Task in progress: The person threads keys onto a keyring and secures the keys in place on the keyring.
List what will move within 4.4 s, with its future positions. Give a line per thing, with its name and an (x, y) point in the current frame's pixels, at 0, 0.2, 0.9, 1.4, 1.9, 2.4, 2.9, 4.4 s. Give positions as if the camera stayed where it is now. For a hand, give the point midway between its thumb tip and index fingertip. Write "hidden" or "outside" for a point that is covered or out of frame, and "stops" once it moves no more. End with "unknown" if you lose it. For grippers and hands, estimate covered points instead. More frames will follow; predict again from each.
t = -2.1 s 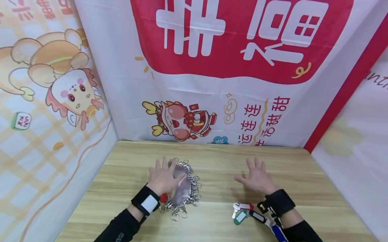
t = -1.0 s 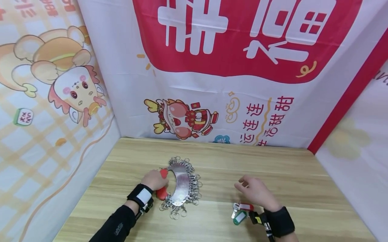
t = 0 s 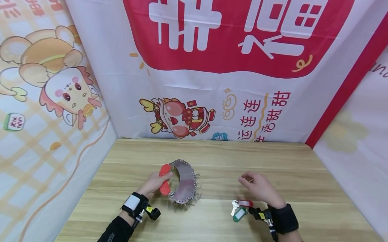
metal key organizer with red handle and rings: (184, 183) (184, 183) (183, 190) (204, 205) (199, 215) (184, 216) (185, 215) (188, 220)
key with red tag: (244, 203) (244, 203) (244, 203) (244, 203) (244, 203) (244, 203) (239, 202) (235, 197)
left hand: (169, 177) (167, 176) (166, 183) (186, 197) (181, 207) (164, 207) (157, 195) (190, 187)
right hand: (236, 178) (235, 178) (234, 178) (235, 178) (236, 178) (245, 189) (236, 196) (231, 191)

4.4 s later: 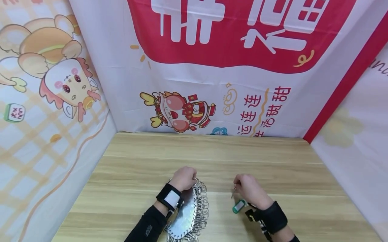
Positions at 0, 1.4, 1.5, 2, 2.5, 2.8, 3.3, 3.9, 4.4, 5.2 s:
key with red tag: (235, 190) (212, 178) (212, 178) (205, 184) stops
right hand: (231, 185) (204, 169) (204, 169) (194, 176) (192, 178) stops

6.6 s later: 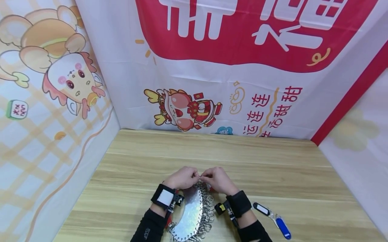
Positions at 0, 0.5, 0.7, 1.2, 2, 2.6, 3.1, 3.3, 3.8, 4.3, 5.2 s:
key with red tag: (209, 187) (209, 187) (209, 187) (208, 185) (208, 187) (202, 189) stops

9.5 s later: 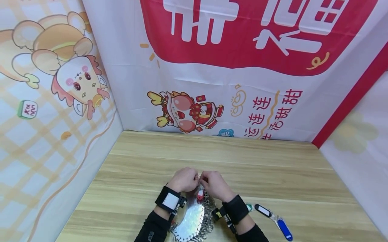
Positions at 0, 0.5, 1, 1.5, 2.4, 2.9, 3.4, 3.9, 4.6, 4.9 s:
key with red tag: (200, 193) (200, 194) (202, 191) (205, 192) (204, 192) (204, 190) stops

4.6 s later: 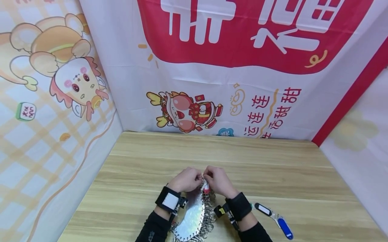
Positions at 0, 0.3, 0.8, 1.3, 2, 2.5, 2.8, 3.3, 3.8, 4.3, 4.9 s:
metal key organizer with red handle and rings: (194, 215) (194, 215) (196, 215) (195, 213) (197, 209) (196, 207) (198, 209) stops
key with red tag: (206, 188) (206, 188) (214, 190) (215, 182) (216, 173) (214, 171) (219, 171) stops
key with green tag: (248, 208) (248, 208) (248, 208) (248, 208) (248, 208) (248, 208) (248, 208) (245, 211) (244, 208) (242, 202) (236, 187)
left hand: (198, 181) (197, 179) (200, 181) (200, 176) (204, 175) (203, 176) (197, 184) (208, 185) (212, 185) (212, 182) (209, 183)
right hand: (201, 175) (200, 176) (205, 180) (206, 174) (211, 170) (212, 168) (226, 177) (242, 204) (241, 202) (239, 194) (235, 179)

